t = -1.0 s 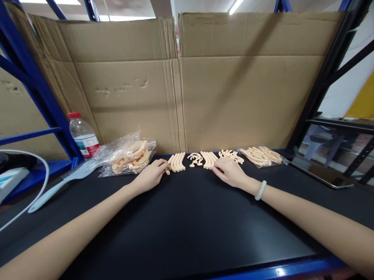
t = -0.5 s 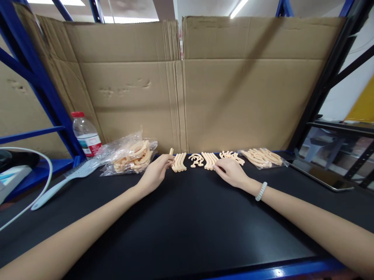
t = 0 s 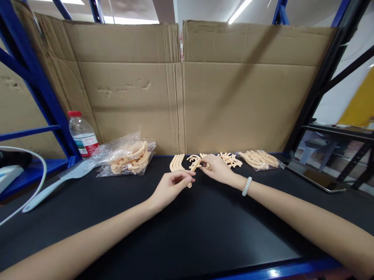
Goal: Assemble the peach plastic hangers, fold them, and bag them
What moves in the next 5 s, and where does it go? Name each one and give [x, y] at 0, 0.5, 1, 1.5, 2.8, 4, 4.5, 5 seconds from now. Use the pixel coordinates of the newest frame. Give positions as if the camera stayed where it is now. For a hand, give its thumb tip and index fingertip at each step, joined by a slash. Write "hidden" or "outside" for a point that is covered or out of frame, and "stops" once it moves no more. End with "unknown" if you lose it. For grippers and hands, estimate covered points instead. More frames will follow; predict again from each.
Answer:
peach plastic hanger arm: [192, 172] [183, 170] [178, 170] [181, 176] [182, 186] [182, 178] [178, 176] [177, 176]
peach plastic hanger hook: [195, 160] [193, 158] [212, 155] [209, 172] [207, 178] [205, 171] [197, 167] [194, 167]
left hand: [194, 178]/[193, 186] [191, 180]/[182, 165] [192, 179]/[187, 176] [200, 186]/[191, 182] [202, 191]/[194, 191] [204, 190]/[198, 187] [199, 184]/[195, 179] [198, 184]/[195, 179]
right hand: [202, 166]/[201, 167] [194, 158]/[193, 159] [209, 165]/[211, 163] [206, 175]/[211, 173] [202, 183]/[204, 186] [199, 186]/[202, 188] [204, 169]/[202, 168] [209, 149]/[209, 152]

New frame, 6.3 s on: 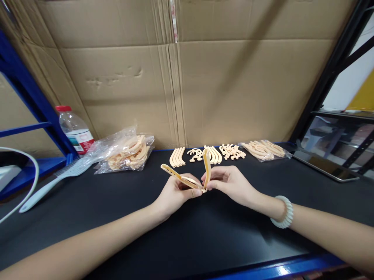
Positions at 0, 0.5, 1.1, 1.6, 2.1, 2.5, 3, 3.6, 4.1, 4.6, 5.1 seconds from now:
peach plastic hanger arm: [181, 178] [181, 177] [176, 169] [182, 167] [187, 182] [187, 177] [187, 176] [186, 177] [185, 176] stops
peach plastic hanger hook: [191, 180] [195, 173] [199, 160] [202, 153] [205, 167] [205, 163] [205, 161] [204, 162] stops
peach plastic hanger arm: [208, 170] [207, 169] [217, 167] [221, 167] [223, 178] [222, 174] stops
left hand: [206, 193]/[202, 189] [204, 193]/[198, 189] [196, 178]/[189, 174] [175, 165]/[173, 161] [176, 182]/[173, 182] [177, 177]/[175, 177] [176, 175]/[174, 176] [175, 177]/[173, 176] [173, 176]/[172, 177] [171, 172]/[171, 174] [169, 166]/[170, 166]
right hand: [205, 186]/[201, 182] [201, 192]/[204, 187] [212, 171]/[214, 164] [230, 166]/[231, 164] [235, 178]/[236, 176] [233, 174]/[234, 173] [232, 173]/[234, 171] [234, 174]/[234, 171] [236, 173]/[235, 171] [234, 171]/[233, 168] [235, 167]/[235, 165]

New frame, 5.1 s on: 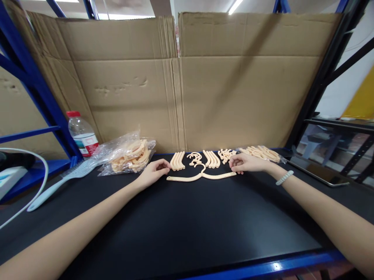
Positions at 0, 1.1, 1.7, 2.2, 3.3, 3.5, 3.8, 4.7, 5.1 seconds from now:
peach plastic hanger arm: [171, 162] [167, 162] [167, 160] [158, 150] [176, 178] [178, 184] [181, 188] stops
peach plastic hanger hook: [195, 156] [192, 156] [202, 142] [223, 154] [218, 172] [217, 170] [211, 176] stops
left hand: [170, 169]/[171, 169] [168, 170]/[173, 168] [167, 170]/[176, 168] [162, 158]/[167, 159] [200, 185]/[191, 180] [203, 189]/[194, 188] [205, 193]/[198, 191] stops
right hand: [232, 171]/[232, 169] [194, 162]/[191, 160] [207, 139]/[206, 141] [227, 155]/[225, 154] [213, 178]/[213, 175] [210, 181]/[210, 179] [207, 184]/[206, 188] [206, 187]/[208, 189] [205, 187]/[209, 188]

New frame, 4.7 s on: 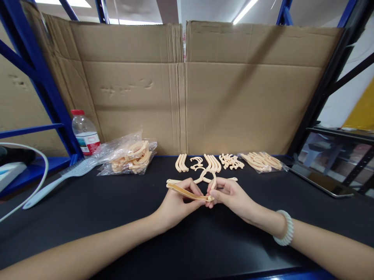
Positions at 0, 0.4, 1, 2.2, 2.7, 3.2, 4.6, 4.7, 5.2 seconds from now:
peach plastic hanger arm: [187, 194] [187, 192] [186, 183] [181, 182] [182, 181] [182, 182] [182, 185] [182, 184] [179, 178]
peach plastic hanger hook: [214, 180] [215, 180] [215, 179] [196, 173] [201, 170] [202, 174] [198, 182] [199, 180] [198, 167]
peach plastic hanger arm: [209, 163] [209, 163] [209, 163] [210, 160] [217, 162] [214, 169] [214, 180] [213, 178] [222, 176]
left hand: [208, 200]/[200, 200] [209, 198]/[199, 198] [208, 193]/[196, 189] [204, 192]/[193, 188] [204, 191]/[199, 188] [204, 194]/[201, 189] [205, 199]/[200, 195] [205, 197]/[200, 195] [203, 187]/[196, 186]
right hand: [208, 192]/[210, 194] [207, 191]/[211, 193] [206, 190]/[208, 192] [210, 151]/[208, 154] [220, 173]/[220, 162] [209, 187]/[206, 180] [206, 198]/[207, 195] [205, 198]/[207, 195] [209, 186]/[212, 179]

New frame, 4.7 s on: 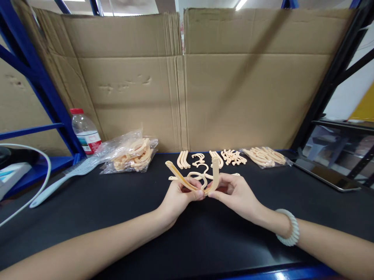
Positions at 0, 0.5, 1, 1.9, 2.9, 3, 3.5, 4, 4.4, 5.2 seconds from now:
peach plastic hanger arm: [183, 181] [181, 175] [185, 169] [188, 184] stops
peach plastic hanger hook: [201, 177] [199, 164] [208, 156] [206, 168] stops
peach plastic hanger arm: [216, 174] [225, 173] [223, 177] [223, 183] stops
left hand: [208, 193]/[202, 191] [205, 184]/[198, 182] [182, 169]/[182, 165] [181, 184]/[184, 179] [177, 179]/[181, 176] [176, 179]/[180, 176] [174, 179]/[179, 175] [175, 178]/[179, 175] [176, 176]/[179, 175] [173, 167]/[177, 166]
right hand: [207, 195]/[209, 192] [212, 183]/[214, 176] [231, 175]/[234, 174] [232, 181]/[229, 179] [240, 182]/[232, 175] [240, 181]/[233, 175] [250, 177]/[233, 175] [249, 177]/[234, 175] [248, 177]/[234, 175] [244, 168]/[233, 169]

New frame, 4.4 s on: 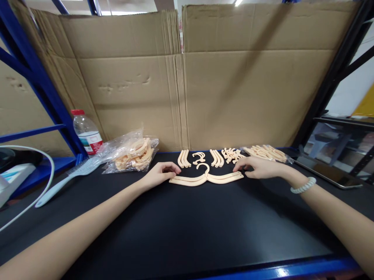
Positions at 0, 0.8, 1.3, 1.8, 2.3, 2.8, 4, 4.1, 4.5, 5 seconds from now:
peach plastic hanger arm: [179, 159] [179, 159] [179, 159] [176, 159] [167, 153] [174, 151] [183, 184] [183, 185] [187, 187] [187, 192]
peach plastic hanger hook: [199, 158] [199, 158] [199, 158] [199, 160] [204, 139] [222, 156] [219, 170] [220, 170] [216, 173] [214, 174]
left hand: [177, 175]/[180, 174] [174, 166]/[178, 165] [174, 167]/[182, 161] [176, 168]/[181, 170] [169, 160]/[173, 159] [185, 164]/[177, 162] [205, 190]/[198, 187] [205, 190]/[198, 187] [208, 193]/[201, 193] [209, 194]/[202, 196]
right hand: [249, 175]/[234, 174] [244, 167]/[233, 167] [210, 159]/[204, 159] [202, 161]/[200, 162] [210, 133]/[208, 134] [226, 148]/[224, 151] [211, 184]/[211, 181] [211, 185]/[210, 182] [209, 188]/[208, 189] [208, 190]/[211, 190]

